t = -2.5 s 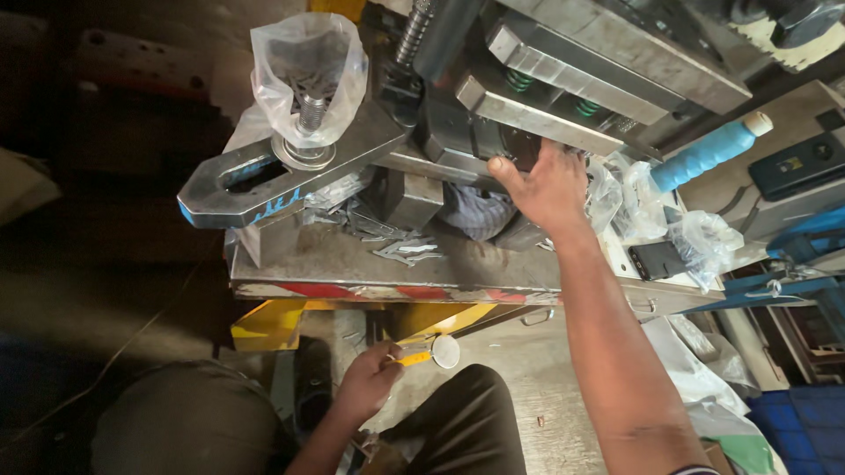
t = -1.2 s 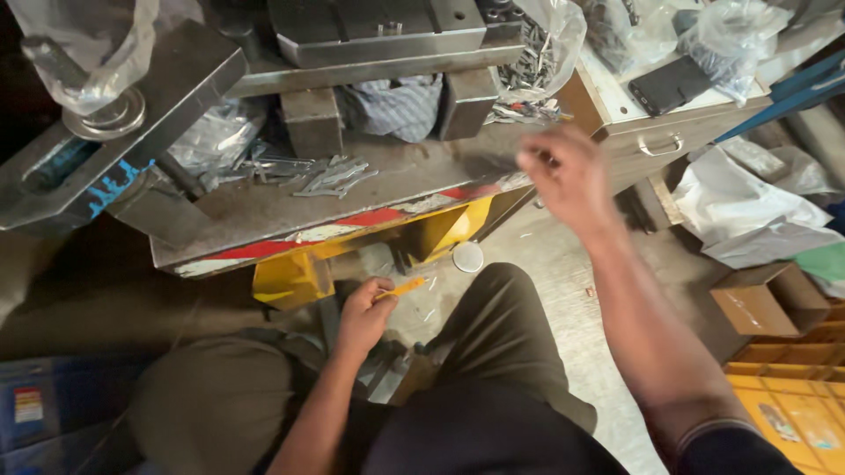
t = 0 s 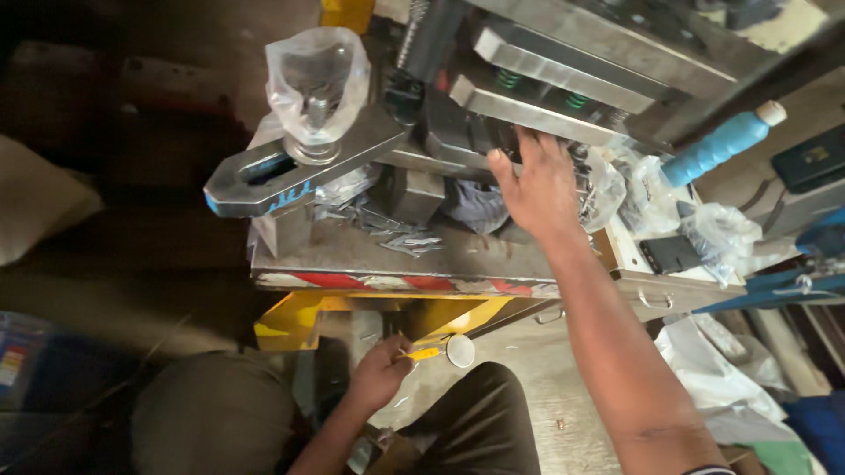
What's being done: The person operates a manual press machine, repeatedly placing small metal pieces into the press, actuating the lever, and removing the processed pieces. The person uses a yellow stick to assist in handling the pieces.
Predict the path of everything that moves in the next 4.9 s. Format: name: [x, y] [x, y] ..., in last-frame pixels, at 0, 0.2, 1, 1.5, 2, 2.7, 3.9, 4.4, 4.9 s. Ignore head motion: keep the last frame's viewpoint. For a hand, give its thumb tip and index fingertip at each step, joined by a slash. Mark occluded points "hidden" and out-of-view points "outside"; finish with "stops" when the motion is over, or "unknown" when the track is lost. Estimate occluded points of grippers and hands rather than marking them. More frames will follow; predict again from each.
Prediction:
yellow stick with metal tip: [421, 354] [425, 354] [426, 357] [426, 357] [428, 356] [433, 359] [429, 352] [427, 350] [432, 370]
left hand: [416, 358]/[416, 347] [418, 359]/[418, 349] [418, 365]/[418, 355] [419, 365]/[419, 353] [419, 365]/[418, 356] [428, 368]/[428, 359] [420, 362]/[419, 348] [418, 357]/[417, 345] [425, 374]/[424, 365]
right hand: [497, 154]/[519, 120] [489, 153]/[517, 113] [491, 163]/[534, 121] [484, 165]/[531, 115] [493, 164]/[529, 117] [481, 168]/[529, 111] [474, 176]/[532, 105] [482, 180]/[530, 120] [497, 243]/[498, 247]

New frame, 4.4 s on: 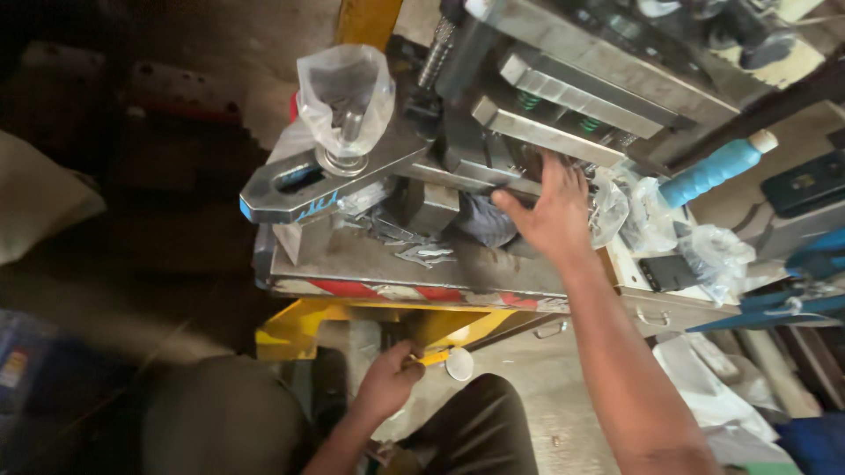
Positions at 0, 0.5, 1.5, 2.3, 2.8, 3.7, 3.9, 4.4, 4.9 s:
yellow stick with metal tip: [432, 359] [437, 380] [416, 388] [400, 375] [472, 239] [511, 169] [479, 199] [337, 215] [324, 218]
left hand: [423, 366]/[422, 354] [430, 383]/[428, 374] [417, 386]/[415, 379] [381, 387]/[383, 382] [436, 263]/[442, 258] [488, 180]/[490, 175] [439, 221]/[444, 218] [307, 250]/[308, 241] [291, 255]/[292, 242]
right hand: [495, 196]/[544, 142] [505, 256]/[505, 261] [503, 264]/[502, 268] [499, 272]/[503, 273] [498, 260]/[501, 272] [503, 266]/[508, 276] [509, 259]/[513, 266] [490, 185]/[534, 137] [567, 200]/[569, 193]

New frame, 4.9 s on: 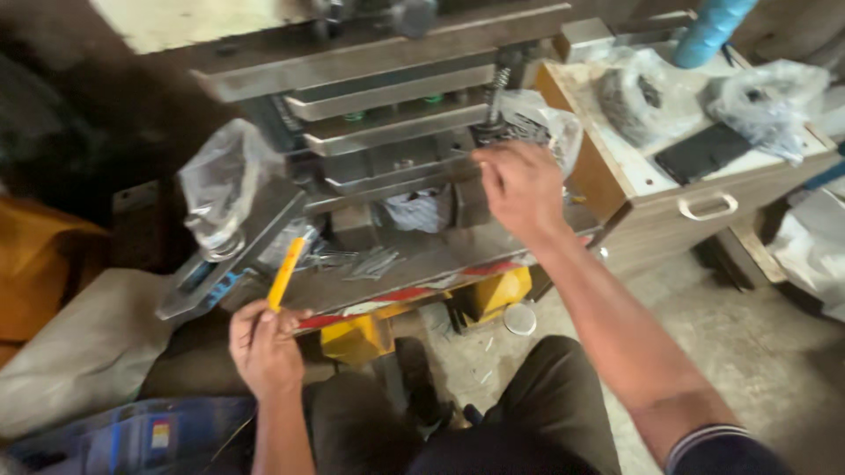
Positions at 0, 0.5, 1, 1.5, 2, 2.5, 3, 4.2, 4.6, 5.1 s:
yellow stick with metal tip: [285, 273] [284, 275] [342, 214] [378, 152] [400, 152] [314, 260] [328, 259] [335, 251] stops
left hand: [270, 315]/[265, 305] [267, 317]/[265, 308] [314, 257]/[313, 242] [361, 166]/[363, 157] [380, 170]/[380, 161] [290, 295]/[288, 288] [304, 295]/[305, 288] [317, 290]/[317, 280] stops
right hand: [488, 162]/[483, 156] [579, 149]/[592, 133] [486, 227]/[491, 216] [485, 234]/[488, 224] [484, 236]/[489, 224] [444, 218]/[451, 179] [434, 180]/[434, 135] [428, 164]/[443, 113] [434, 153]/[454, 113] [425, 149]/[449, 100]

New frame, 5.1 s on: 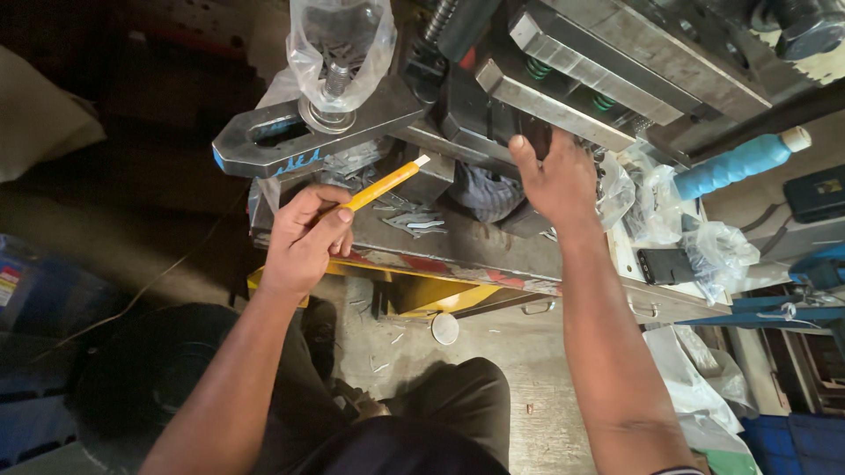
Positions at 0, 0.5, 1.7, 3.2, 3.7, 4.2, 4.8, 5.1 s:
yellow stick with metal tip: [382, 186] [380, 186] [438, 120] [308, 177] [319, 179] stops
left hand: [347, 214]/[349, 206] [343, 211]/[345, 203] [400, 134]/[406, 131] [277, 215]/[277, 202] [287, 218]/[285, 206] [291, 213]/[290, 204] stops
right hand: [515, 141]/[554, 113] [511, 148]/[558, 113] [451, 158]/[487, 90] [543, 262]/[563, 248] [514, 282]/[537, 262] [529, 258]/[534, 239] [525, 265]/[526, 243] [535, 260]/[541, 253]

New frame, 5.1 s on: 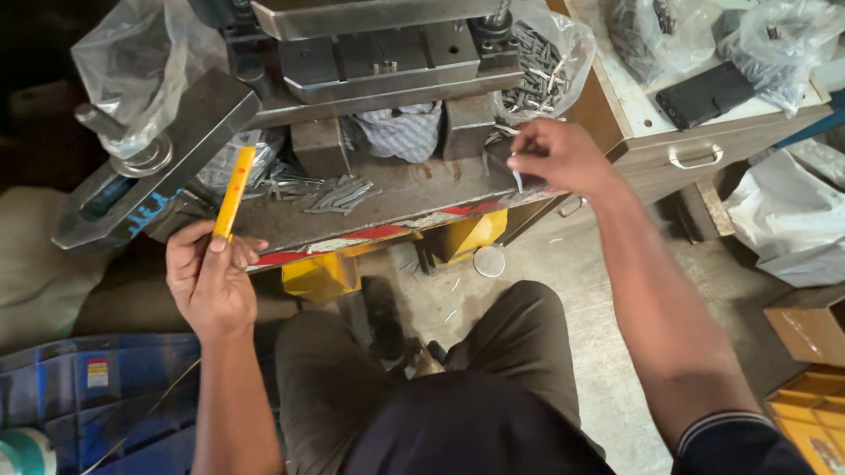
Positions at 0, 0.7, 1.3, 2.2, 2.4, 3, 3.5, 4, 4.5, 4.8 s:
yellow stick with metal tip: [234, 193] [255, 183] [265, 181] stops
left hand: [220, 240]/[217, 231] [244, 233]/[240, 219] [258, 226]/[256, 212] [259, 226]/[261, 212] [256, 227]/[257, 212] stops
right hand: [517, 167]/[523, 155] [572, 162]/[579, 152] [409, 75]/[420, 13] [405, 71]/outside [409, 72]/outside [407, 69]/outside [404, 82]/outside [423, 72]/outside [417, 85]/[443, 2] [404, 63]/outside

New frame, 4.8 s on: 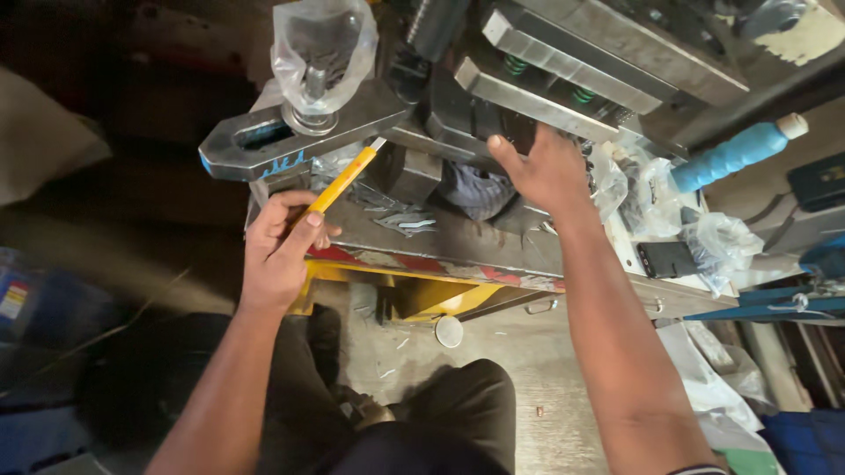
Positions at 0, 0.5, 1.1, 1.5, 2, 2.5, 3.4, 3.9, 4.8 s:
yellow stick with metal tip: [342, 182] [336, 181] [383, 151] [426, 110] [395, 124] [440, 120] [415, 134] [357, 174] [368, 179]
left hand: [316, 216]/[319, 204] [308, 217]/[311, 205] [344, 184]/[350, 172] [396, 118]/[402, 111] [365, 152]/[369, 143] [412, 129]/[418, 122] [386, 173]/[389, 165] [318, 201]/[323, 193] [333, 209]/[338, 201]
right hand: [495, 143]/[537, 103] [481, 158]/[531, 105] [447, 180]/[486, 111] [431, 150]/[465, 98] [432, 146]/[454, 104] [438, 150]/[475, 94] [435, 150]/[464, 106] [457, 142]/[461, 118] [448, 157]/[474, 110]

